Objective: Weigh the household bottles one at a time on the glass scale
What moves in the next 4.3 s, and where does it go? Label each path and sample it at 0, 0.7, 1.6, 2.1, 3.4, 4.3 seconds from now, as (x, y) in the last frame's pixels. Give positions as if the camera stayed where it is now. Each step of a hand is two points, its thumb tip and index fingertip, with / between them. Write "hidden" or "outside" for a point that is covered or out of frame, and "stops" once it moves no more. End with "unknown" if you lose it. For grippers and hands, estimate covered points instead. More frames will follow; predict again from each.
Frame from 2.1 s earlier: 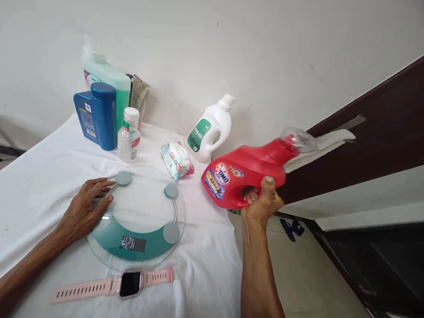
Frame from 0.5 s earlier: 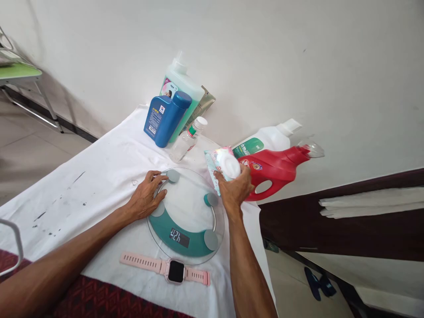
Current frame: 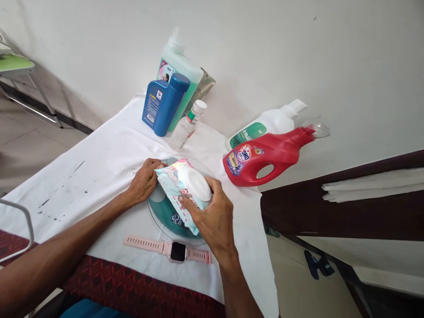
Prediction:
pack of wet wipes: (184, 188) (185, 194) (185, 194) (185, 194) (272, 221) (226, 199)
left hand: (160, 167)/(168, 168) (154, 175)/(167, 167) (154, 175)/(168, 166) (153, 175)/(168, 166) (165, 173)/(167, 167) (164, 173)/(169, 166)
right hand: (181, 196)/(201, 180) (241, 203)/(231, 209) (223, 201)/(220, 212) (215, 205)/(218, 204) (272, 225)/(280, 230) (198, 147)/(213, 143)

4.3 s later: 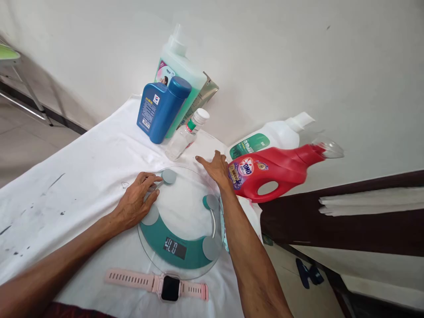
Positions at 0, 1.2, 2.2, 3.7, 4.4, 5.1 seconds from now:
small clear bottle with white cap: (186, 135) (186, 135) (232, 147) (208, 190) (208, 190) (205, 195)
left hand: (156, 190)/(163, 181) (149, 183)/(156, 174) (147, 183)/(153, 174) (158, 189)/(158, 176) stops
right hand: (196, 158)/(212, 153) (195, 185)/(203, 187) (216, 132)/(218, 136) (222, 240)/(222, 242) (219, 237)/(218, 242) (191, 209)/(211, 188)

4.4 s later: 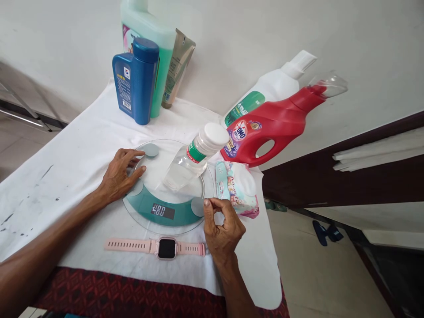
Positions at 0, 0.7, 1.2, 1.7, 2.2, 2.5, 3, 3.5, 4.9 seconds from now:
small clear bottle with white cap: (193, 159) (189, 163) (214, 137) (226, 136) (236, 121) stops
blue plastic bottle: (135, 82) (135, 82) (135, 82) (135, 82) (135, 82) (131, 90) (157, 86) (194, 162) (206, 157)
right hand: (208, 201)/(206, 205) (170, 176)/(193, 154) (181, 144)/(205, 134) (212, 134)/(232, 132) (162, 103)/(187, 79) (121, 88)/(143, 80) (134, 87)/(162, 72) (180, 167)/(197, 150) (220, 192)/(214, 195)

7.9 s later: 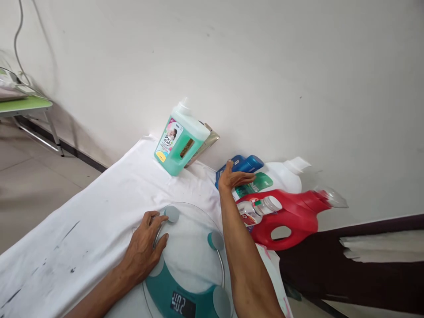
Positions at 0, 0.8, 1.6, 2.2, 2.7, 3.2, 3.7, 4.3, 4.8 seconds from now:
blue plastic bottle: (238, 168) (266, 175) (266, 175) (266, 175) (266, 175) (266, 175) (266, 175) (266, 175) hidden
large green detergent jug: (180, 141) (184, 150) (248, 244) (252, 228) (252, 228) (252, 228) (245, 240) (256, 217) (248, 194)
left hand: (163, 233)/(168, 220) (162, 237)/(168, 221) (161, 237)/(166, 223) (164, 235)/(167, 222) (168, 237)/(169, 222) (168, 238)/(168, 222) (171, 239)/(168, 221) (166, 235)/(168, 220) (163, 232)/(168, 218)
right hand: (228, 158)/(248, 162) (187, 134)/(194, 148) (274, 287)/outside outside/(276, 307) outside (289, 312)/outside outside/(284, 287) (300, 219)/(290, 247) unknown

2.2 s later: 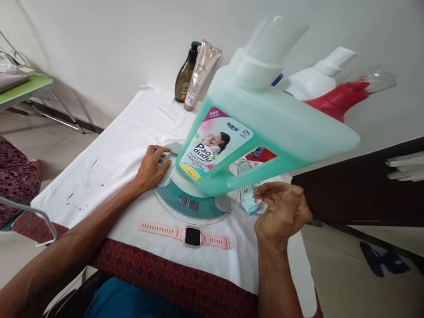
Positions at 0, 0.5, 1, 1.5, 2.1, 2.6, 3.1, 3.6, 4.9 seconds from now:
large green detergent jug: (245, 128) (245, 128) (245, 128) (236, 136) (244, 103) (243, 93) (243, 86) stops
beige squeeze tube: (202, 73) (202, 73) (202, 73) (202, 73) (202, 73) (202, 73) (202, 73) (198, 74) (236, 127)
left hand: (168, 161)/(171, 152) (172, 160)/(172, 151) (171, 161)/(171, 152) (173, 159)/(171, 150) (169, 158)/(171, 150) (167, 158)/(171, 148) (167, 159)/(170, 149) (167, 159)/(171, 148) (206, 233)/(193, 223)
right hand: (301, 186)/(268, 188) (304, 191)/(270, 199) (278, 185)/(258, 200) (265, 179)/(272, 162) (287, 74)/(278, 119) unknown

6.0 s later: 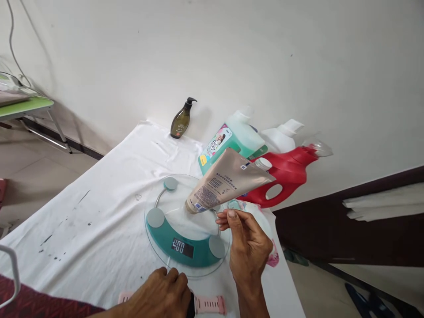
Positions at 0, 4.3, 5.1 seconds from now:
dark olive pump bottle: (182, 119) (190, 121) (214, 186)
pink smartwatch: (190, 305) (138, 164) (154, 207)
left hand: (183, 301)/(178, 299) (154, 205)/(170, 199) (174, 250)/(177, 227)
right hand: (228, 212)/(224, 217) (184, 115)/(194, 116) (194, 183)/(210, 173)

